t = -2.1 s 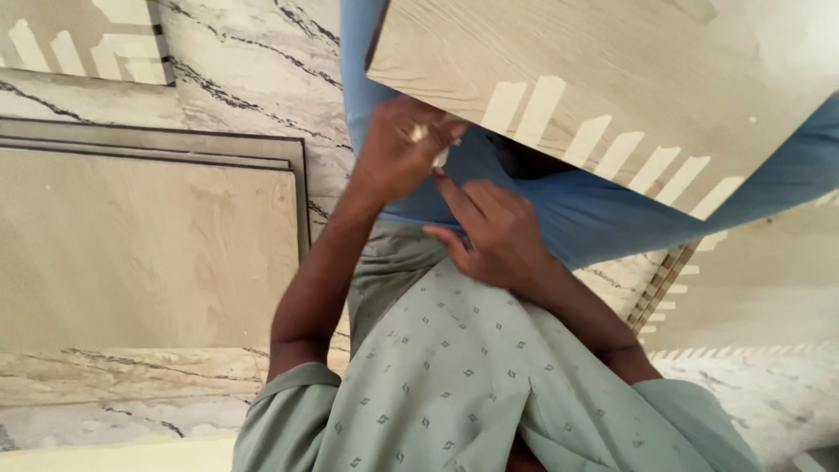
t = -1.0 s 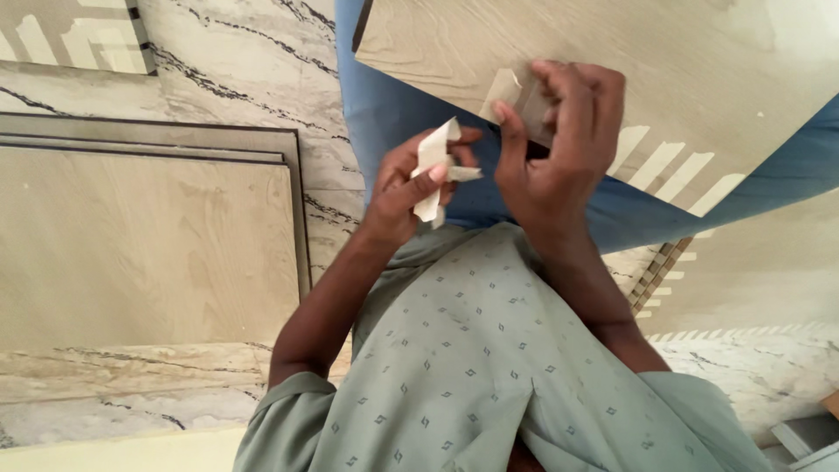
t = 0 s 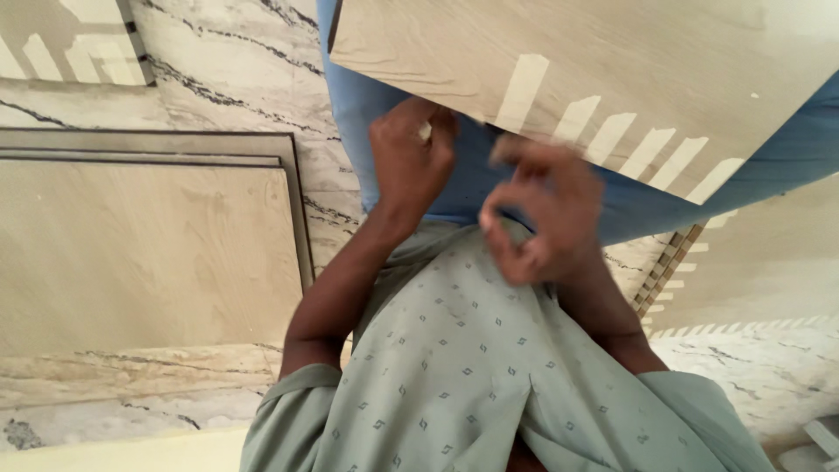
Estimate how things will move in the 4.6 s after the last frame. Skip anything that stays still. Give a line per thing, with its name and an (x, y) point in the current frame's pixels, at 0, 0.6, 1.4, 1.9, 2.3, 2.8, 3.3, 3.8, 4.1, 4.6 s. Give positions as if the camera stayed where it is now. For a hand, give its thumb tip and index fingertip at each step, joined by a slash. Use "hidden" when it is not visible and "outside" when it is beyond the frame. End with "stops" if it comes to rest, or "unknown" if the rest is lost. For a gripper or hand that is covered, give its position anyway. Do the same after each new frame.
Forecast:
wad of cream masking tape: (425, 131) (484, 167) (449, 187) (449, 186) (466, 166) (473, 159) (477, 176) (481, 192) (487, 232) (496, 179)
left hand: (441, 111)/(450, 116) (491, 167)/(492, 176) (460, 179)/(479, 184) (457, 175)/(481, 175) (472, 159)/(496, 151) (488, 159)/(493, 158) (494, 125)/(495, 104) (499, 185)/(507, 181) (503, 231)/(531, 194) (501, 185)/(505, 175)
right hand: (475, 203)/(496, 186) (495, 125)/(514, 93) (497, 125)/(535, 78) (507, 125)/(553, 82) (522, 98)/(528, 114) (485, 179)/(489, 173) (531, 177)/(601, 125) (541, 151)/(575, 132) (569, 124)/(589, 121) (525, 202)/(531, 194)

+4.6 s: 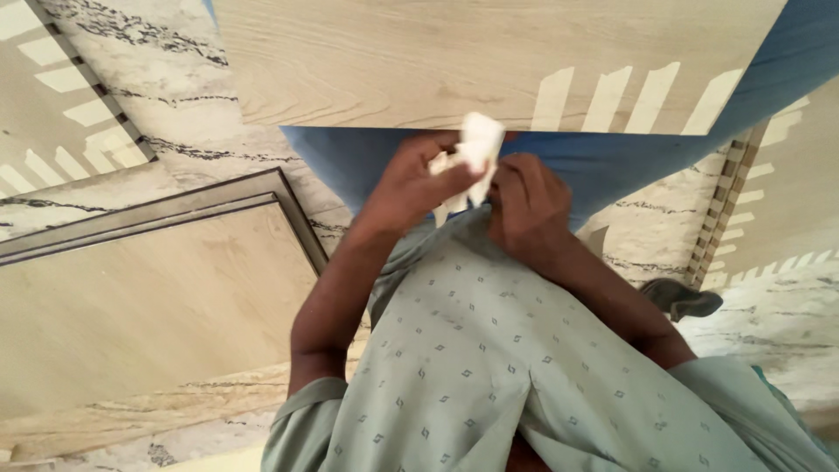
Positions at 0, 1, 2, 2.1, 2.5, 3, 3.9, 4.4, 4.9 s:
wad of cream masking tape: (468, 161) (469, 181) (467, 199) (468, 199) (465, 180) (482, 137) (469, 137) (469, 151) (487, 178)
left hand: (471, 167)/(479, 153) (484, 169)/(491, 168) (474, 202)/(501, 181) (476, 199)/(503, 181) (479, 180)/(489, 172) (479, 118)/(476, 106) (464, 114)/(462, 107) (465, 118)/(463, 109) (497, 173)/(541, 129)
right hand: (494, 180)/(495, 172) (518, 136)/(558, 107) (529, 92)/(553, 86) (530, 83)/(550, 84) (518, 157)/(531, 161) (537, 123)/(555, 100) (519, 179)/(558, 137) (543, 113)/(587, 89) (568, 107)/(573, 116)

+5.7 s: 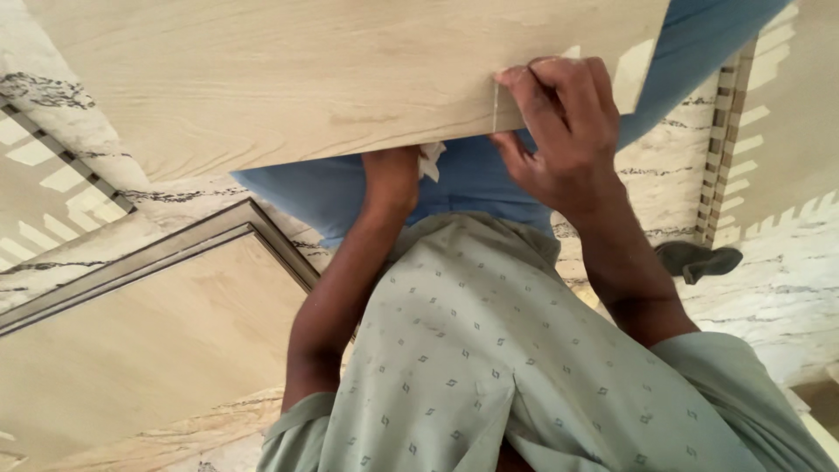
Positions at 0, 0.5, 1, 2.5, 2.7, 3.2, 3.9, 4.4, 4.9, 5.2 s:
wad of cream masking tape: (430, 160) (450, 181) (478, 169) (473, 175) (479, 176) (483, 156) (490, 153) (459, 158) (434, 162) (478, 192)
left hand: (416, 126)/(410, 114) (461, 151)/(476, 147) (492, 160)/(505, 148) (480, 179)/(486, 125) (480, 182)/(496, 125) (492, 152)/(506, 152) (453, 151)/(474, 137) (438, 104)/(430, 84) (428, 137)/(431, 129) (495, 186)/(513, 167)
right hand: (488, 127)/(507, 82) (507, 111)/(530, 106) (498, 177)/(494, 173) (529, 112)/(576, 73) (546, 66)/(581, 37) (543, 142)/(552, 153) (591, 151)/(641, 113) (538, 120)/(603, 44) (550, 118)/(591, 79) (573, 88)/(607, 57)

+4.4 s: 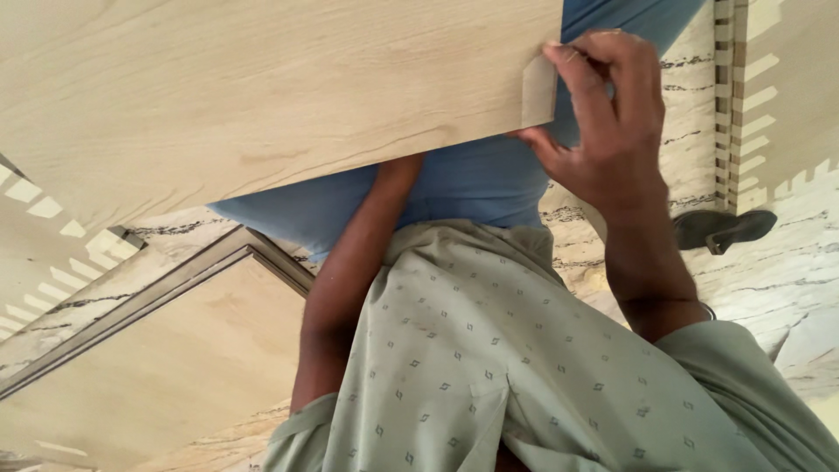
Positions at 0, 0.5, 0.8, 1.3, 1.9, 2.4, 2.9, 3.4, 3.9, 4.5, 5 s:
wad of cream masking tape: (442, 168) (420, 174) (458, 202) (488, 162) (536, 144) (511, 186) (473, 251) (532, 245) (470, 287) (244, 204) (559, 264)
left hand: (426, 113)/(417, 95) (412, 150)/(414, 141) (472, 196)/(491, 175) (496, 170)/(514, 163) (508, 140)/(507, 122) (477, 125)/(473, 100) (478, 259)/(447, 182) (416, 320)/(445, 266) (508, 339)/(498, 308) (250, 198)/(296, 185) (531, 331)/(500, 125)
right hand: (505, 130)/(554, 52) (519, 126)/(548, 87) (531, 97)/(560, 65) (547, 130)/(563, 137) (516, 219)/(525, 180) (621, 185)/(621, 150) (493, 257)/(497, 222) (619, 194)/(624, 175) (462, 238)/(496, 172) (492, 248)/(503, 156) (574, 275)/(555, 234)

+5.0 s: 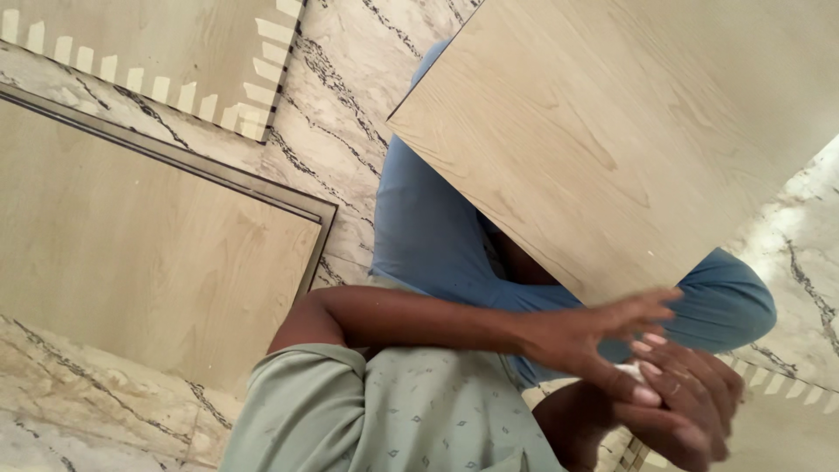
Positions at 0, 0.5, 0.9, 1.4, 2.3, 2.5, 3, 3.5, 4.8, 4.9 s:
wad of cream masking tape: (645, 380) (658, 294) (584, 268) (716, 413) (632, 355) (724, 321) (688, 335) outside (653, 272) (619, 261)
left hand: (647, 402)/(681, 284) (646, 399)/(698, 361) (605, 236)/(608, 236) (602, 450)/(689, 389) (664, 383)/(675, 362) (704, 386)/(764, 302) (594, 296)/(655, 243) (277, 127)/(284, 118) (555, 241)/(604, 210) (592, 301)/(658, 255)
right hand: (668, 391)/(646, 362) (673, 335)/(669, 290) (609, 362)/(608, 308) (743, 406)/(770, 378) (750, 379)/(679, 268) (770, 348)/(736, 253) (684, 316)/(687, 300) (771, 402)/(765, 393) (653, 267)/(678, 225) (661, 256)/(640, 213)

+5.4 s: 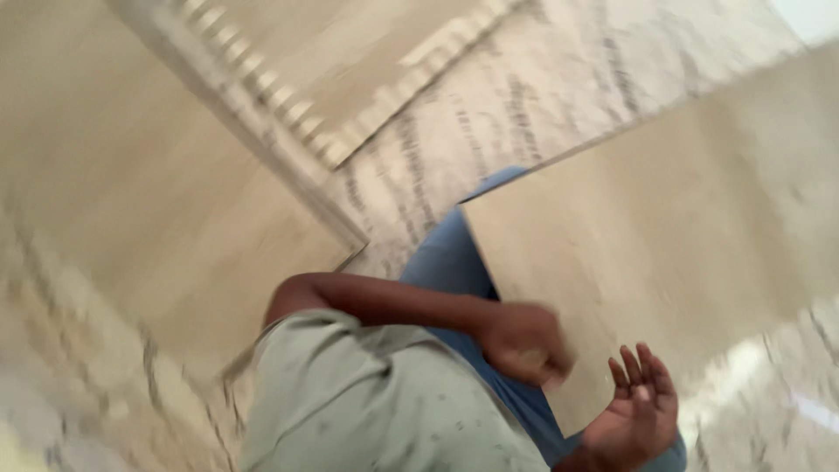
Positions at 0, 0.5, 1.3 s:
light wood-grain panel: (682, 229) (682, 229) (756, 174)
left hand: (549, 391)/(541, 383) (710, 50)/outside (662, 100)/(625, 107)
right hand: (645, 388)/(659, 356) (703, 431)/(720, 424) (719, 327)/(713, 335)

